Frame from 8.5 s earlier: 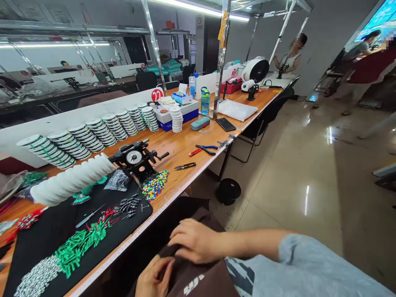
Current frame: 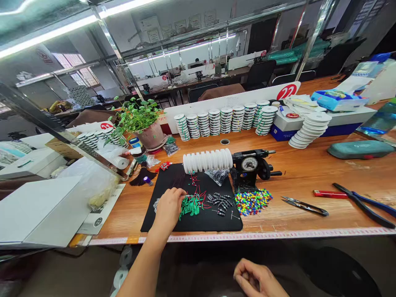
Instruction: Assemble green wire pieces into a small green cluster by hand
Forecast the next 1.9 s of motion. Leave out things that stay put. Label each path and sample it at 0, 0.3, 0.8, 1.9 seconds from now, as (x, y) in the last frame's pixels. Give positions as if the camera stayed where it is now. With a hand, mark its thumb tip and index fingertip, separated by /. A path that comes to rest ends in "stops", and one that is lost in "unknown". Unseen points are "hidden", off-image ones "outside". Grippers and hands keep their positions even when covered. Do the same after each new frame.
left hand: (183, 196)/(185, 196) (183, 196)/(185, 196) (183, 197)/(186, 197) (179, 203)/(182, 204)

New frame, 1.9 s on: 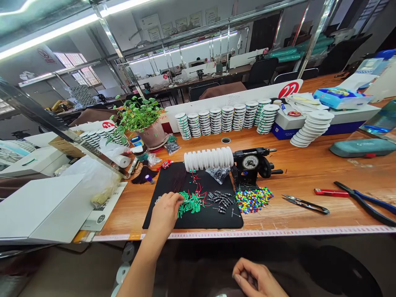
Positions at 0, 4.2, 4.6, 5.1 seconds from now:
bunch of green wire pieces: hidden (194, 214) (235, 288) outside
left hand: (180, 201)/(183, 202) (196, 215)/(190, 217) outside/(243, 289) outside
right hand: (234, 278)/(240, 286) (249, 268)/(244, 268) (244, 286)/(237, 284) outside

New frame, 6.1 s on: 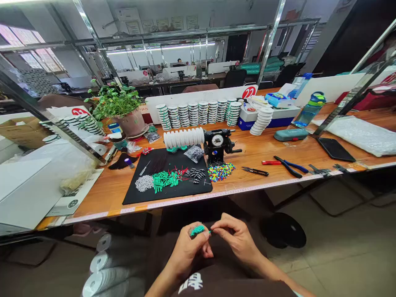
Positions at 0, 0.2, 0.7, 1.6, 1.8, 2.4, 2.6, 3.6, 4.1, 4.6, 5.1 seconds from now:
bunch of green wire pieces: (197, 230) (199, 231) (198, 227) (186, 222) (193, 218) (199, 223) (200, 223) (202, 223) (204, 217) (206, 211) (206, 221)
left hand: (212, 232)/(208, 239) (214, 232)/(208, 238) (217, 230)/(209, 236) (205, 220)/(201, 227) (211, 219)/(207, 219) (211, 225)/(206, 232) (210, 229)/(208, 236) (214, 227)/(212, 235) unknown
right hand: (213, 228)/(211, 232) (212, 232)/(210, 235) (212, 228)/(212, 233) (228, 229)/(217, 212) (213, 224)/(210, 224) (218, 217)/(220, 223) (216, 221)/(212, 225) (217, 220)/(214, 222) (210, 214)/(211, 214) (219, 210)/(215, 212) (219, 222)/(215, 226)

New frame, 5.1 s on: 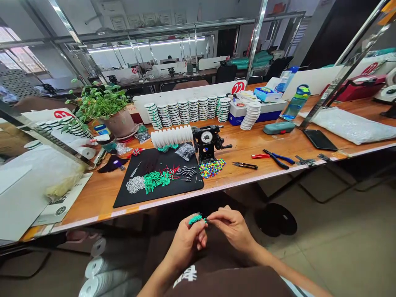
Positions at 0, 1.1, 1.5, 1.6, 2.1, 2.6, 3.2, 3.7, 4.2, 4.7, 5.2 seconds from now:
bunch of green wire pieces: (196, 219) (199, 222) (194, 221) (194, 222) (186, 225) (158, 224) (186, 229) (148, 179) (157, 170) (158, 186) (179, 218)
left hand: (207, 220)/(205, 228) (210, 222)/(206, 230) (208, 222)/(205, 224) (209, 222)/(204, 226) (205, 222)/(200, 229) (176, 220)/(176, 225) (202, 225)/(201, 231) (157, 180)/(158, 182) (163, 175)/(160, 177) (162, 189)/(159, 193) (195, 217)/(193, 223)
right hand: (209, 220)/(206, 223) (207, 227)/(205, 231) (211, 217)/(211, 223) (210, 216)/(210, 222) (207, 223)/(202, 224) (234, 207)/(232, 209) (208, 224)/(200, 221) (213, 213)/(213, 218) (205, 228)/(209, 236) (202, 234)/(206, 241) (205, 224)/(211, 231)

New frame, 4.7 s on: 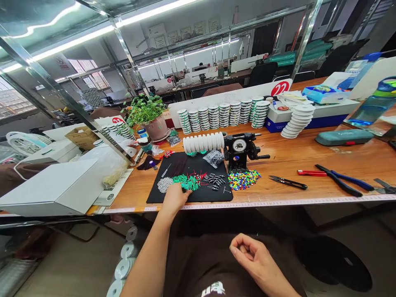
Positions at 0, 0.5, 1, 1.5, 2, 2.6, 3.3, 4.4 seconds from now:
bunch of green wire pieces: (186, 186) (206, 224) (215, 236) (215, 235) (215, 239) (218, 246) (220, 231) (222, 237)
left hand: (189, 190)/(186, 193) (224, 227)/(220, 232) (234, 238)/(230, 244) (233, 238)/(230, 243) (231, 240)/(229, 244) (232, 247)/(234, 247) (229, 232)/(226, 239) (233, 243)/(228, 247)
right hand: (230, 247)/(233, 256) (234, 237)/(240, 248) (236, 240)/(240, 248) (237, 241)/(243, 250) (234, 236)/(234, 243) (242, 258)/(241, 251) (238, 230)/(237, 235) (235, 238)/(233, 244)

